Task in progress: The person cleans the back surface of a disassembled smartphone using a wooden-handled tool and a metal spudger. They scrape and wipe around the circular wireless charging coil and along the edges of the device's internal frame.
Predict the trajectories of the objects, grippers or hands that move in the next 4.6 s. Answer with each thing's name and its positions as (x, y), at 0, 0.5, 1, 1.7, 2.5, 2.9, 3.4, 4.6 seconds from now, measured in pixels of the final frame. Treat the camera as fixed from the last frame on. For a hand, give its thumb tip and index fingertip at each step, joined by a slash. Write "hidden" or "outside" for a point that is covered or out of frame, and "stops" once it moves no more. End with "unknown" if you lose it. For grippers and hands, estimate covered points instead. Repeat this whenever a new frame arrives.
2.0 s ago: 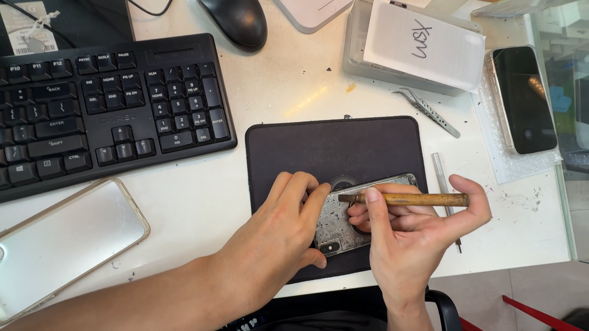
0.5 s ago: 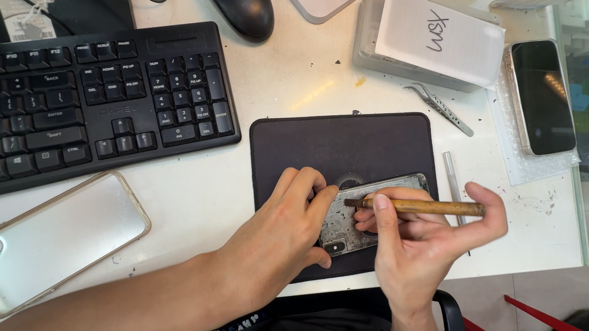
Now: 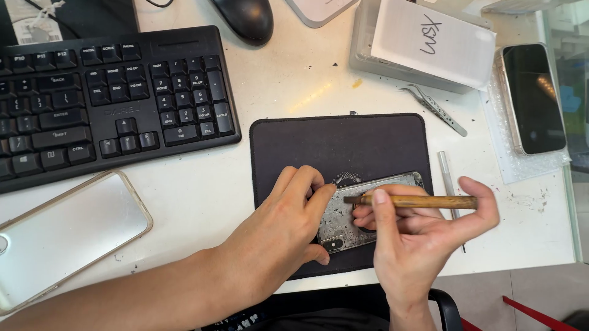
wooden-handled scraper: (410, 200) (410, 201) (413, 200) (407, 203) (400, 203) (392, 201) (408, 201) (410, 205)
left hand: (324, 262)/(331, 190) (324, 264)/(329, 189) (324, 266)/(330, 190) (324, 268)/(331, 191) (323, 268)/(331, 193) (322, 267)/(330, 193) (323, 267)/(329, 191) (323, 270)/(329, 177)
right hand: (382, 192)/(450, 177) (380, 190)/(446, 176) (383, 188)/(448, 174) (376, 190)/(442, 176) (369, 193)/(431, 173) (360, 196)/(421, 168) (377, 189)/(441, 173) (375, 192)/(444, 178)

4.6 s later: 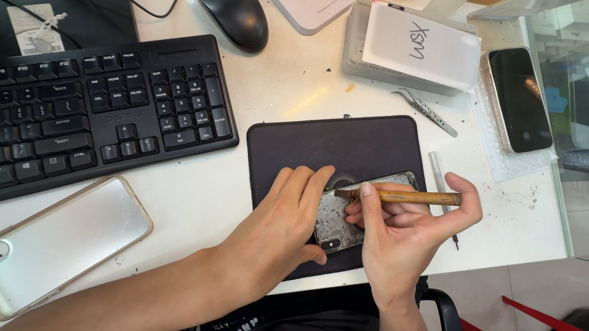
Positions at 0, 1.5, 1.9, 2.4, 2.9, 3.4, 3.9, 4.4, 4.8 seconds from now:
wooden-handled scraper: (399, 196) (531, 196) (519, 197) (483, 185) (497, 153) (463, 167) stops
silver metal spudger knife: (445, 200) (445, 200) (445, 200) (445, 200) (445, 200) (445, 200) (472, 194) (429, 198) (409, 191)
disassembled smartphone with copper coil: (366, 212) (375, 200) (375, 200) (368, 197) stops
left hand: (320, 265)/(324, 174) (323, 192)/(334, 141) (334, 270)/(318, 172) (320, 256)/(313, 185) (330, 262)/(320, 185) (330, 248)/(333, 193) (329, 249)/(332, 194) stops
right hand: (369, 188)/(433, 173) (525, 205)/(509, 208) (517, 209)/(508, 207) (488, 204)/(482, 201) (522, 190)/(512, 186) (466, 205)/(476, 188) (484, 182)/(460, 187) (401, 199)/(387, 196) (386, 196)/(375, 180)

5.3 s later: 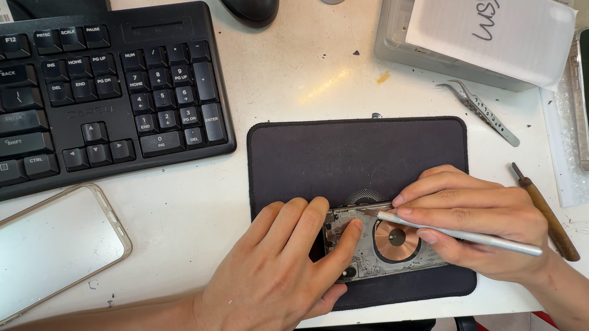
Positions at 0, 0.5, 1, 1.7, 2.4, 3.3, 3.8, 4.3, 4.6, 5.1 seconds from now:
right hand: (418, 233)/(406, 209) (417, 233)/(404, 208) (415, 231)/(402, 211) (412, 231)/(401, 211) (412, 231)/(400, 209) (413, 230)/(399, 209) (413, 229)/(401, 209) (403, 234)/(392, 211) (409, 232)/(397, 213) (410, 230)/(397, 214)

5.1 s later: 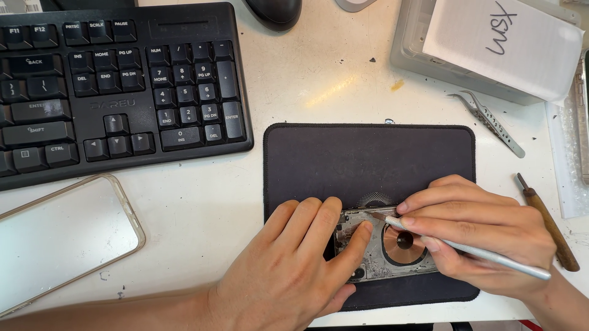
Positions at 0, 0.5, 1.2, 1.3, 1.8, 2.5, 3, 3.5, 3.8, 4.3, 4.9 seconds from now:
silver metal spudger knife: (461, 245) (459, 243) (464, 241) (468, 243) (463, 244) (459, 244) (457, 244) (458, 244) (455, 245) (450, 245) (448, 246)
right hand: (419, 232)/(408, 216) (417, 234)/(404, 215) (421, 228)/(411, 211) (422, 230)/(411, 213) (417, 231)/(405, 214) (415, 232)/(405, 216) (414, 232)/(401, 215) (415, 231)/(402, 217) (412, 234)/(399, 217) (407, 234)/(397, 217) (405, 233)/(393, 219)

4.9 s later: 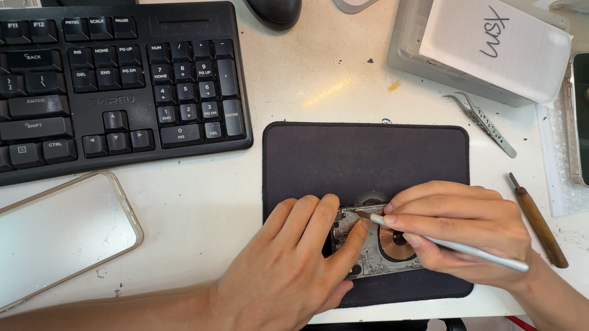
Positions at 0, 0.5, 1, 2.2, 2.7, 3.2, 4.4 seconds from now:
silver metal spudger knife: (443, 241) (448, 240) (445, 238) (439, 241) (443, 242) (443, 241) (429, 236)

